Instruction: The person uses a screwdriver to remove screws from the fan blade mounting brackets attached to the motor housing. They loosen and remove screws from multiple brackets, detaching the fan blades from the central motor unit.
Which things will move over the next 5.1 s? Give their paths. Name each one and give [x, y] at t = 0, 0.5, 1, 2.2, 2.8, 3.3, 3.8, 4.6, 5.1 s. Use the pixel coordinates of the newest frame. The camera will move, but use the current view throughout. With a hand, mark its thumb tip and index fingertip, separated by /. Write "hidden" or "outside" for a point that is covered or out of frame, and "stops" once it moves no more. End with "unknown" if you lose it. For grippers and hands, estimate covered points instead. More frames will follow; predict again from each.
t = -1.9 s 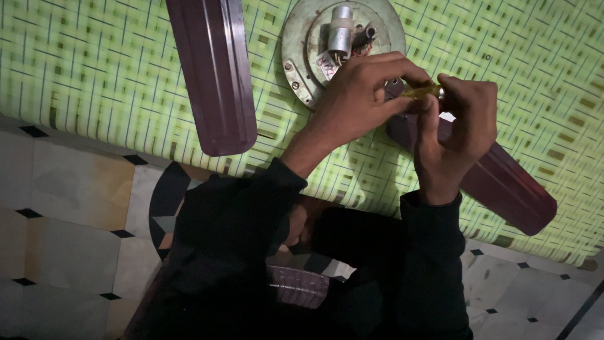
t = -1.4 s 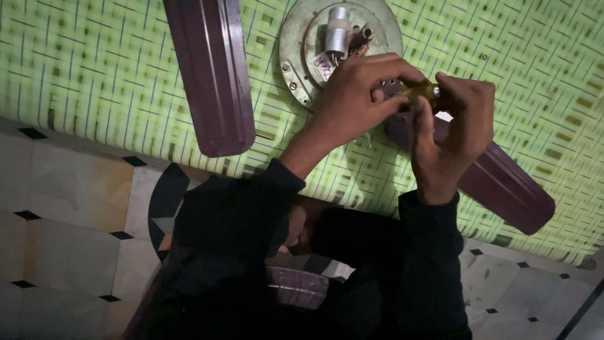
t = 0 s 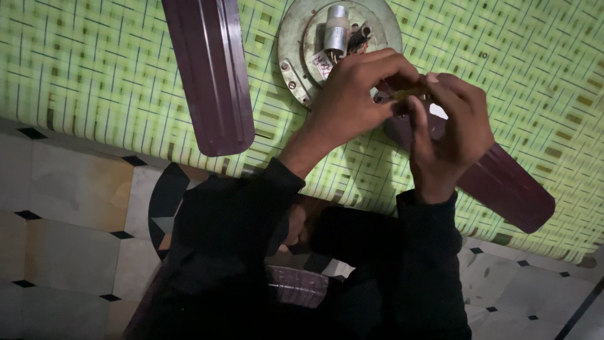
left hand: [413, 104]/[413, 85] [408, 105]/[432, 69] [416, 100]/[423, 73] [408, 101]/[440, 60] [411, 100]/[427, 70] [407, 109]/[427, 77] [417, 102]/[431, 71] [413, 107]/[432, 68] [415, 105]/[433, 65]
right hand: [410, 92]/[430, 76] [409, 95]/[426, 79] [397, 92]/[436, 71] [419, 107]/[424, 72] [414, 92]/[435, 81] [420, 95]/[429, 83] [417, 90]/[433, 83] [419, 92]/[443, 79] [421, 95]/[438, 78]

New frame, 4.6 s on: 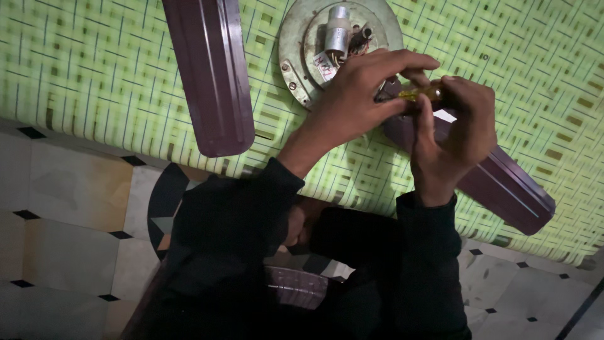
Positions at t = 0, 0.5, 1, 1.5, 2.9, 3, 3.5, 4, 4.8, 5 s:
yellow-handled screwdriver: [412, 94] [414, 95] [420, 93] [417, 95] [425, 94] [423, 95] [416, 99] [413, 96] [412, 97] [419, 96]
right hand: [420, 92]/[444, 79] [423, 94]/[440, 78] [427, 98]/[439, 68] [426, 87]/[442, 74] [432, 94]/[446, 67] [432, 97]/[444, 67] [421, 95]/[435, 76] [425, 94]/[439, 71] [417, 92]/[432, 75] [423, 95]/[437, 69]

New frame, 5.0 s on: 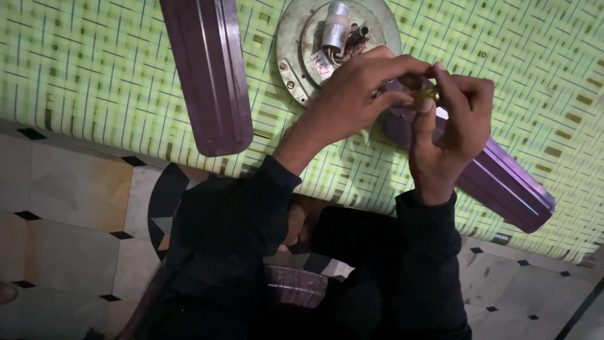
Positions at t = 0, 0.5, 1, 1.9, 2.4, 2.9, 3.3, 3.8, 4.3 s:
yellow-handled screwdriver: [419, 94] [420, 95] [411, 95] [426, 94] [435, 94] [474, 104] [437, 93] [420, 103] [437, 95]
small metal screw: [374, 95] [374, 95] [374, 95] hidden hidden hidden hidden hidden [416, 76]
left hand: [412, 102]/[429, 62] [418, 102]/[431, 64] [409, 105]/[425, 73] [388, 93]/[406, 79] [387, 92]/[399, 83] [391, 92]/[408, 76] [413, 82]/[418, 61] [412, 86]/[416, 69] [415, 80]/[415, 66]
right hand: [423, 93]/[437, 67] [421, 91]/[435, 73] [424, 89]/[433, 80] [453, 88]/[458, 73] [466, 88]/[471, 76] [519, 111]/[515, 97] [419, 89]/[432, 76] [404, 95]/[413, 85] [419, 82]/[431, 85]

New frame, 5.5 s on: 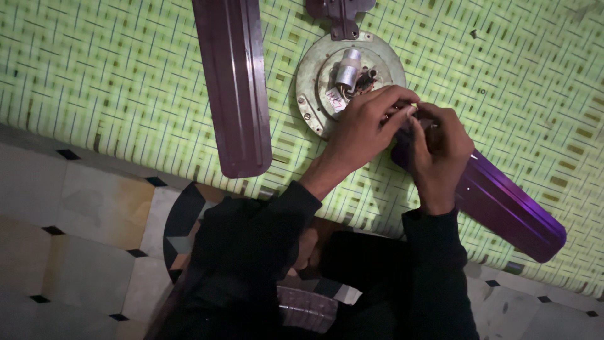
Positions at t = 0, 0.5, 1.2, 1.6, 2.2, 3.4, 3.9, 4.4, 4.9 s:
yellow-handled screwdriver: [429, 127] [435, 124] [490, 86] [485, 81] hidden hidden [475, 66] hidden hidden
maroon fan blade with white mark: [486, 196] [486, 196] [486, 196] [486, 196] [486, 196] [486, 196] [486, 196] [484, 184] [484, 186]
small metal screw: [414, 106] [412, 108] hidden hidden hidden hidden hidden hidden [409, 85]
left hand: [415, 110]/[418, 96] [408, 110]/[412, 98] [409, 114]/[412, 101] [407, 114]/[411, 103] [416, 108]/[420, 95] [417, 112]/[425, 98] [403, 109]/[412, 110] [403, 157]/[389, 155] [402, 160]/[399, 150]
right hand: [413, 119]/[422, 109] [416, 110]/[430, 110] [479, 79]/[485, 78] [477, 74]/[476, 68] [476, 83]/[474, 69] [485, 63]/[488, 67] [458, 48]/[463, 54] [426, 63]/[435, 70] [411, 91]/[418, 83]

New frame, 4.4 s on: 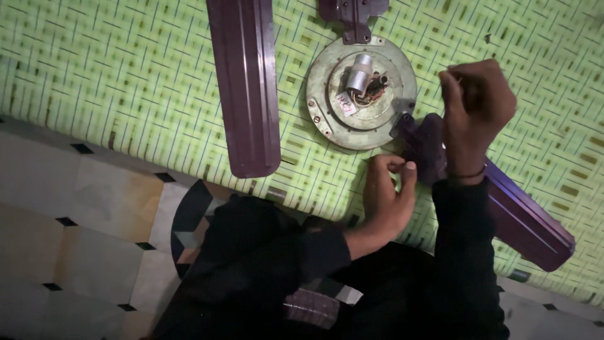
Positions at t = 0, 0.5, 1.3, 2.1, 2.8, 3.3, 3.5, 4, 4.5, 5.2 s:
yellow-handled screwdriver: hidden hidden hidden [398, 143] [403, 140] [406, 137] [407, 140] hidden hidden [417, 142]
maroon fan blade with white mark: [494, 196] [496, 199] [502, 208] [499, 204] [502, 196] [499, 196] [522, 200] stops
small metal screw: hidden [424, 93] [410, 111] [374, 137] [396, 126] [388, 132] [388, 135] [389, 134] [392, 135] [395, 136]
left hand: [413, 164]/[399, 161] [411, 167]/[409, 157] [418, 173]/[423, 159] [423, 186]/[412, 173] [427, 185]/[417, 180] [415, 195]/[406, 200] [401, 195]/[391, 192] [390, 152]/[372, 148] [392, 146]/[386, 131] [395, 144]/[384, 136]
right hand: [443, 71]/[452, 78] [426, 98]/[433, 91] [413, 118]/[416, 108] [378, 144]/[376, 134] [402, 130]/[403, 121] [395, 138]/[394, 131] [396, 140]/[393, 134] [395, 142]/[396, 134] [395, 141]/[401, 134] [399, 138]/[402, 135]

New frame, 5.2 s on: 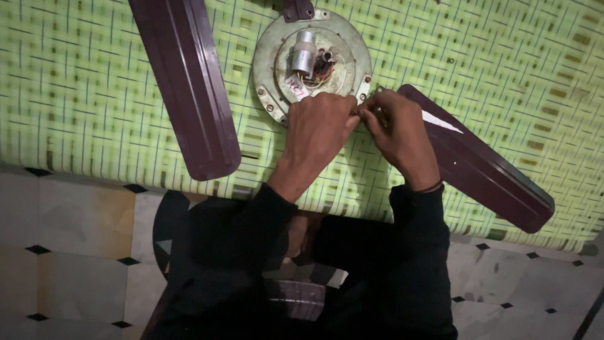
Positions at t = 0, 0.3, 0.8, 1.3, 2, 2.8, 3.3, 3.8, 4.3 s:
yellow-handled screwdriver: [380, 113] [388, 95] [389, 95] [388, 99] [383, 101] [378, 104] [376, 103] [376, 108] [372, 107]
right hand: [362, 113]/[364, 109] [386, 99]/[381, 76] [408, 83]/[402, 80] [400, 88]/[395, 79] [392, 95]/[387, 81] [368, 106]/[384, 90] [376, 106]/[388, 87] [371, 112]/[392, 99] [385, 103]/[385, 92]

